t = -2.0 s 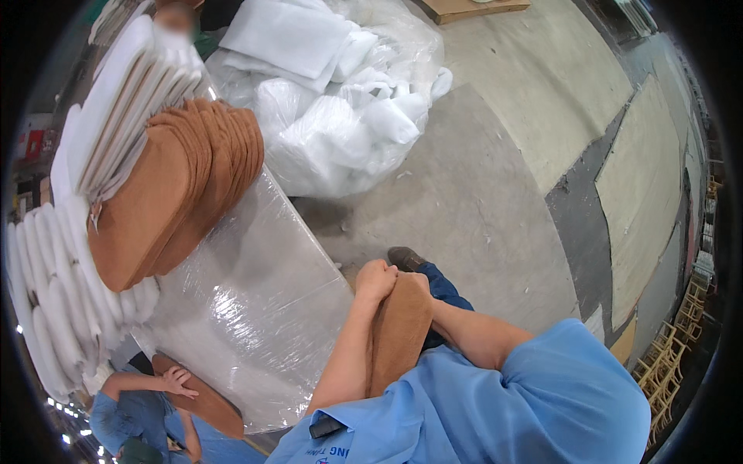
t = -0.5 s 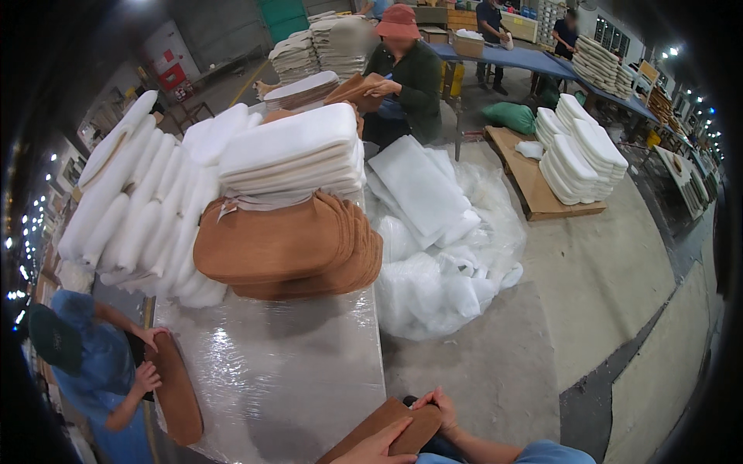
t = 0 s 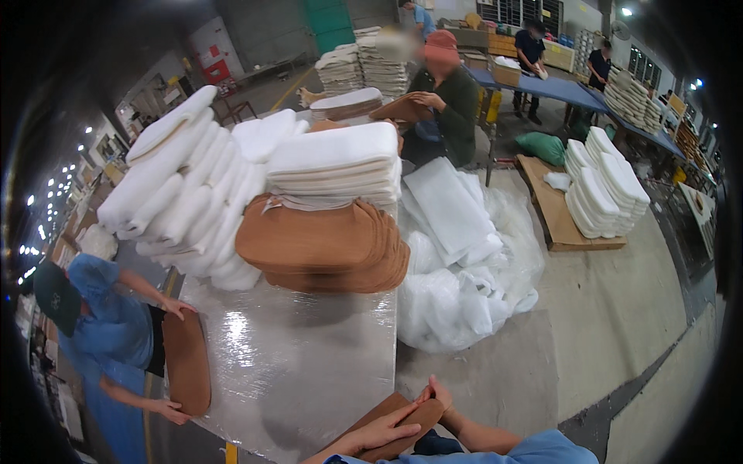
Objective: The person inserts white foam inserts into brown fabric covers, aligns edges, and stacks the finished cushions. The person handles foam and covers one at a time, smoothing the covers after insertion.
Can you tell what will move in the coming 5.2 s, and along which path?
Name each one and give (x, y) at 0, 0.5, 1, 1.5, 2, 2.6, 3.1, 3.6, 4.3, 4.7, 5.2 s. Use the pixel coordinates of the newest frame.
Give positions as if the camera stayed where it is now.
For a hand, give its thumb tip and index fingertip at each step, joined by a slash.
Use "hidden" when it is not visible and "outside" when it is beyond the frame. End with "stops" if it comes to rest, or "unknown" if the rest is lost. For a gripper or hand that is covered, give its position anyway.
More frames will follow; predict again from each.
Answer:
brown fabric-covered cushion: (389, 427) (363, 435) (365, 436) (364, 439) (322, 405) (333, 396) (332, 394) (336, 393) (341, 386) stops
left hand: (421, 426)/(418, 406) (354, 453)/(351, 436) (318, 458)/(314, 446) outside/(297, 456) (303, 463)/(302, 455) (338, 409)/(316, 396) (354, 396)/(330, 379) (355, 397)/(332, 380) (309, 388)/(293, 380) stops
right hand: (432, 373)/(422, 395) (393, 384)/(393, 397) (392, 386)/(398, 397) (381, 391)/(395, 406) (294, 328)/(303, 323) (297, 322)/(299, 321) (280, 331)/(281, 315) (277, 345)/(278, 325) (298, 372)/(297, 339) (296, 369)/(294, 336) (296, 369)/(291, 338)

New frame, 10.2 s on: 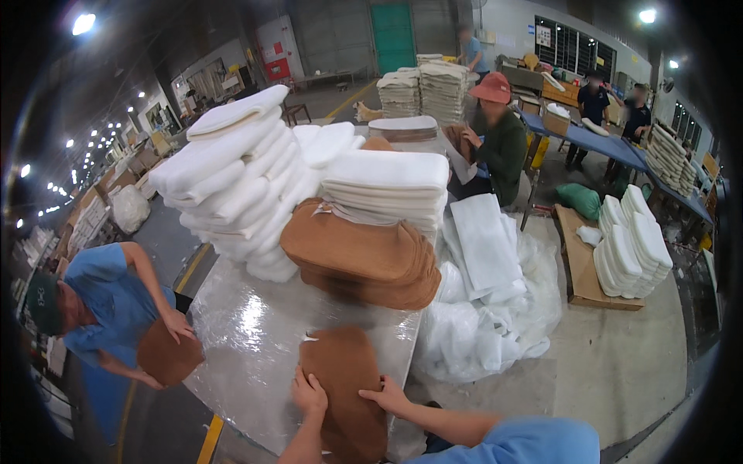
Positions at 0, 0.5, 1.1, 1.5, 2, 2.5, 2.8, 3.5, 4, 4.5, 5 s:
brown fabric-covered cushion: (346, 392) (350, 411) (359, 447) (375, 448) (377, 456) (367, 461) (369, 460) (354, 448) (360, 455) outside outside
left hand: (312, 372)/(294, 362) (319, 387)/(316, 398) (348, 424)/(350, 429) (404, 420)/(409, 417) (426, 434)/(426, 429) (418, 432)/(410, 431) (407, 429)/(401, 432) (424, 437)/(413, 445) (415, 436)/(405, 440) (419, 440)/(405, 442) (421, 439)/(410, 439)
right hand: (357, 390)/(375, 373) (347, 430)/(347, 432) outside (403, 453)/(391, 456) (418, 434)/(403, 426) (426, 435)/(407, 431) (430, 434)/(408, 431) (424, 439)/(404, 429) (423, 436)/(403, 434) (415, 436)/(403, 440) (443, 437)/(434, 441)

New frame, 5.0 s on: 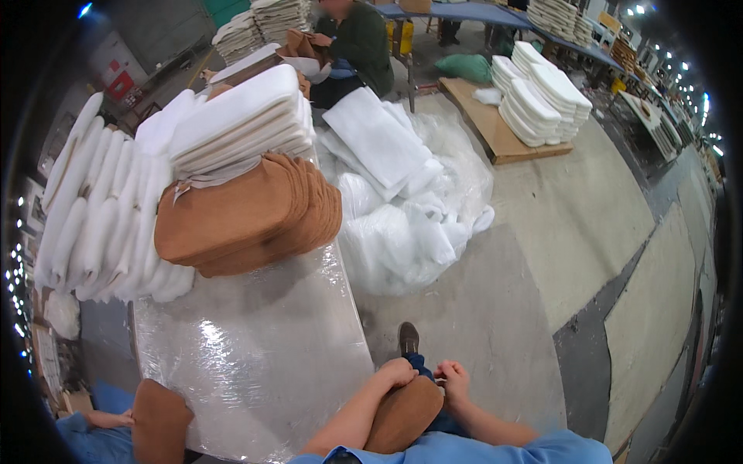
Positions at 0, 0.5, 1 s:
brown fabric-covered cushion: (404, 418) (412, 412) (412, 403)

